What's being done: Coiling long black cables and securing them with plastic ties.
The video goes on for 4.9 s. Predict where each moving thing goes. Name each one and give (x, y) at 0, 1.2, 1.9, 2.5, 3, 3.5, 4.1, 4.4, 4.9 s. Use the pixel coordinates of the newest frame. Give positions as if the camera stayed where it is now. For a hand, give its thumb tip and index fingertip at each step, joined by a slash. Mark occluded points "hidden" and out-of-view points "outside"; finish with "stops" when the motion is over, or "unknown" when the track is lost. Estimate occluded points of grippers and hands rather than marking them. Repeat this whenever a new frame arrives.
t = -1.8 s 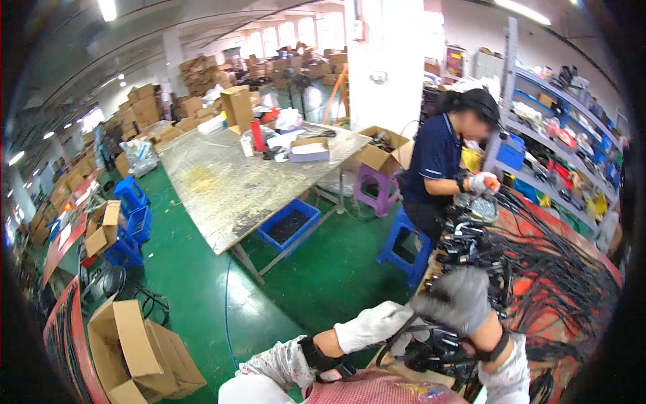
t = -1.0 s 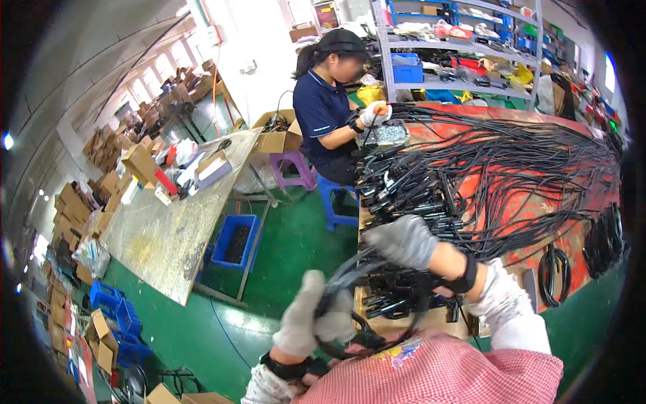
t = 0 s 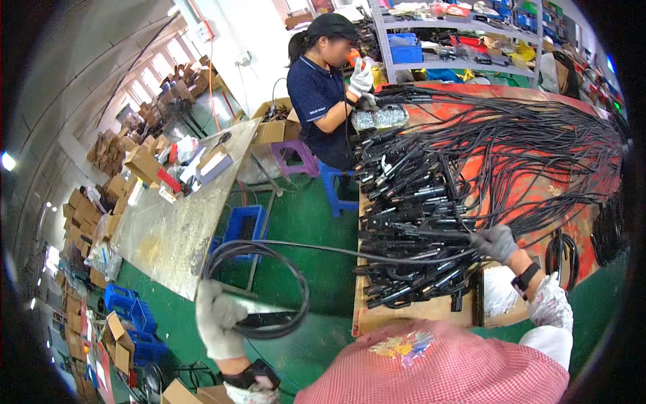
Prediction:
long black cable with clamp: (257, 290) (467, 284) (470, 278) stops
white plastic zip tie: hidden hidden hidden (466, 291) (462, 261) (485, 258) (478, 260) stops
left hand: (202, 283)/(219, 296) (445, 306)/(445, 309) (459, 276)/(457, 289) (470, 281)/(462, 292) (466, 290)/(458, 275) (468, 286)/(460, 262) (463, 290)/(462, 262) (459, 292)/(462, 266) (457, 284)/(456, 258)
right hand: (471, 239)/(480, 245) (502, 287)/(505, 284) (502, 290)/(501, 282) (465, 308)/(464, 304) (464, 292)/(458, 288) (482, 274)/(496, 242) (472, 272)/(476, 242) (472, 271)/(474, 252) (466, 285)/(469, 276)

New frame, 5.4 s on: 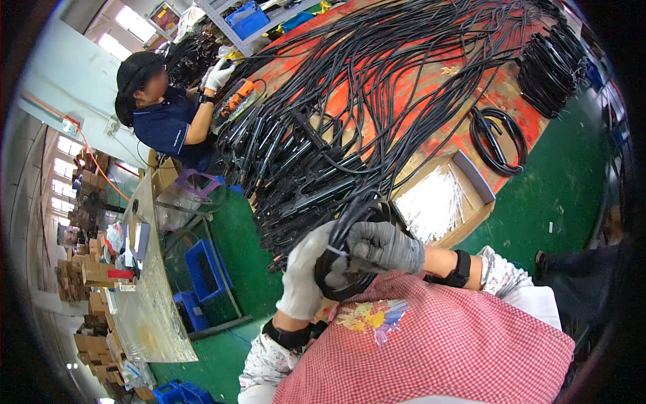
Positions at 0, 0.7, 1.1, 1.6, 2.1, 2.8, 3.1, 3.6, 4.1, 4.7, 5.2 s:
long black cable with clamp: (355, 247) (335, 242) (473, 174) (500, 145) (497, 146) (498, 142) (499, 141) stops
long black cable with clamp: hidden hidden hidden hidden hidden hidden hidden hidden hidden (349, 210) (339, 162)
white plastic zip tie: (338, 251) (288, 343) (470, 222) (514, 171) (512, 173) (519, 161) stops
left hand: (322, 243)/(327, 222) (258, 300)/(293, 311) (453, 188)/(446, 180) (502, 168)/(492, 182) (496, 167)/(492, 187) (500, 162)/(494, 172) (490, 170)/(485, 175) (377, 288)/(380, 282) (315, 323)/(324, 317) (334, 212)/(328, 207) (328, 165)/(313, 151)
right hand: (353, 252)/(348, 256) (385, 200)/(381, 202) (501, 146)/(496, 140) (490, 110)/(488, 107) (488, 113)/(484, 104) (507, 146)/(504, 126) (506, 138)/(504, 120) (417, 236)/(405, 222) (383, 235)/(379, 220) (368, 194)/(365, 187) (358, 149)/(356, 137)

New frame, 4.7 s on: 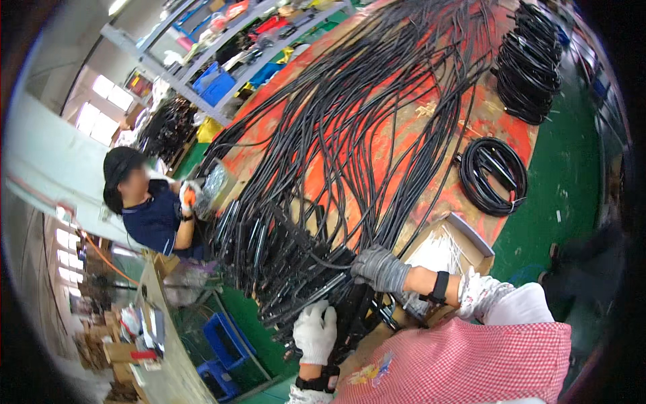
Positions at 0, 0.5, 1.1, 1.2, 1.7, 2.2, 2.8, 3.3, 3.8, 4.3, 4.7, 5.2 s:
long black cable with clamp: (345, 303) (318, 300) (212, 395) outside outside outside outside outside outside outside (318, 384) (341, 356)
left hand: (330, 310)/(325, 305) (311, 291)/(292, 284) outside outside (264, 394)/(278, 383) (260, 402)/outside (217, 397)/(241, 396) outside outside outside outside (316, 372)/(318, 366)
right hand: (361, 282)/(358, 275) (332, 296)/(329, 281) (316, 316)/(333, 301) (336, 301)/(354, 291) outside/(266, 387) (255, 369)/(278, 348) outside/(275, 397) (375, 261)/(385, 251) (300, 297)/(297, 290) (295, 399)/(294, 395) (333, 358)/(327, 351) (427, 271)/(423, 263)

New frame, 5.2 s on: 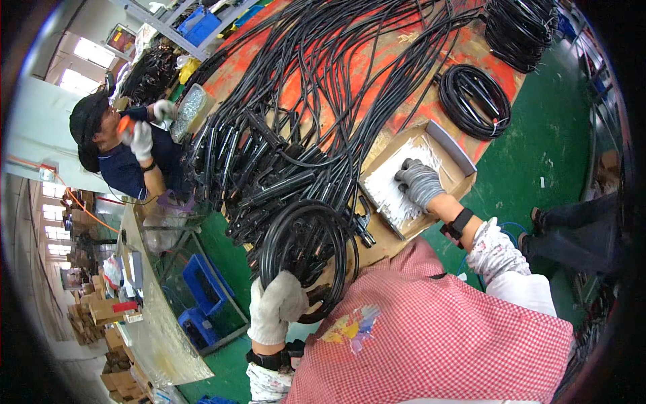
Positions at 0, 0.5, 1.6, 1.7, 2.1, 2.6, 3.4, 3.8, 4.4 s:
long black cable with clamp: (308, 261) (293, 261) (267, 284) (267, 284) (271, 285) (274, 276) (302, 271) (304, 337) (464, 266)
white plastic zip tie: hidden (329, 250) (273, 260) (273, 260) (276, 260) (277, 266) (295, 306) (347, 401) (408, 336)
left hand: (280, 280)/(283, 273) (289, 281)/(299, 288) (297, 278)/(269, 243) (297, 278)/(270, 242) (300, 280)/(278, 245) (292, 280)/(271, 242) (289, 294)/(277, 291) outside/(283, 366) (369, 355)/(393, 313)
right hand: (405, 185)/(400, 176) (367, 239)/(358, 232) (278, 270)/(256, 241) (278, 268)/(257, 239) (276, 265)/(264, 239) (290, 278)/(290, 274) (328, 287)/(319, 285) (331, 293)/(320, 303) (449, 217)/(433, 192)

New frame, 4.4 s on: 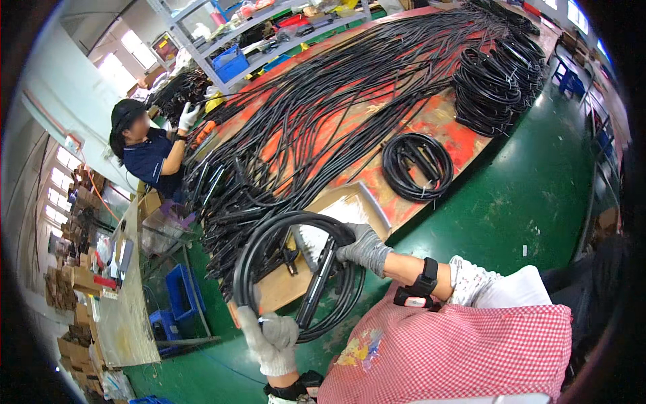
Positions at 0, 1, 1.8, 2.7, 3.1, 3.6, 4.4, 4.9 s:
long black cable with clamp: (299, 277) (416, 166) (411, 161) stops
long black cable with clamp: hidden hidden hidden hidden hidden (221, 262) (183, 293) (160, 288)
left hand: (229, 317)/(250, 295) (414, 193)/(408, 219) (313, 284)/(323, 279) (223, 331)/(227, 325) (188, 292)/(192, 291) (182, 259)/(198, 252) (177, 274)/(186, 271) (137, 274)/(152, 279)
right hand: (336, 255)/(333, 236) (394, 135)/(396, 138) (346, 213)/(336, 203) (225, 214)/(227, 211) (217, 178)/(218, 174) (234, 213)/(241, 203) (162, 272)/(164, 249) (237, 231)/(252, 226)

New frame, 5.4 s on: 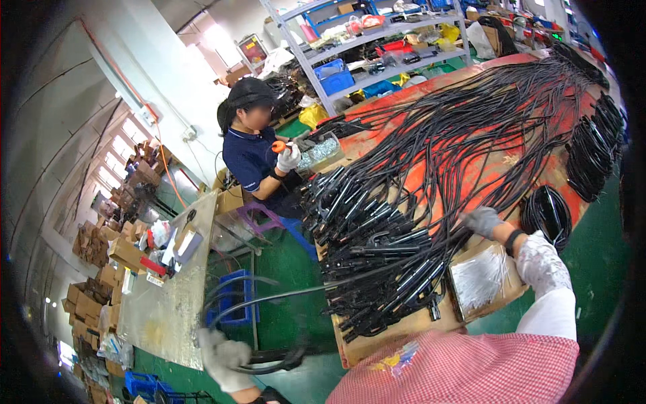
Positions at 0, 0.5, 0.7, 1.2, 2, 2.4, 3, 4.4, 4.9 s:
long black cable with clamp: (252, 323) (346, 327) (272, 337) (326, 324) (356, 294) (402, 282) (395, 287) (406, 278) (403, 278)
white plastic zip tie: hidden hidden hidden hidden hidden hidden (460, 270) (394, 288) hidden
left hand: (200, 335)/(215, 343) (291, 331)/(297, 338) (223, 334)/(236, 347) (309, 315)/(321, 319) (334, 317)/(340, 326) (384, 294)/(389, 300) (385, 294)/(390, 302) (401, 295)/(388, 263) (391, 306)/(388, 268)
right hand: (454, 227)/(454, 225) (365, 252)/(370, 250) (435, 229)/(443, 228) (336, 268)/(352, 270) (449, 264)/(454, 258) (479, 282)/(481, 278) (467, 267)/(466, 267) (403, 296)/(396, 268) (394, 297)/(395, 289)

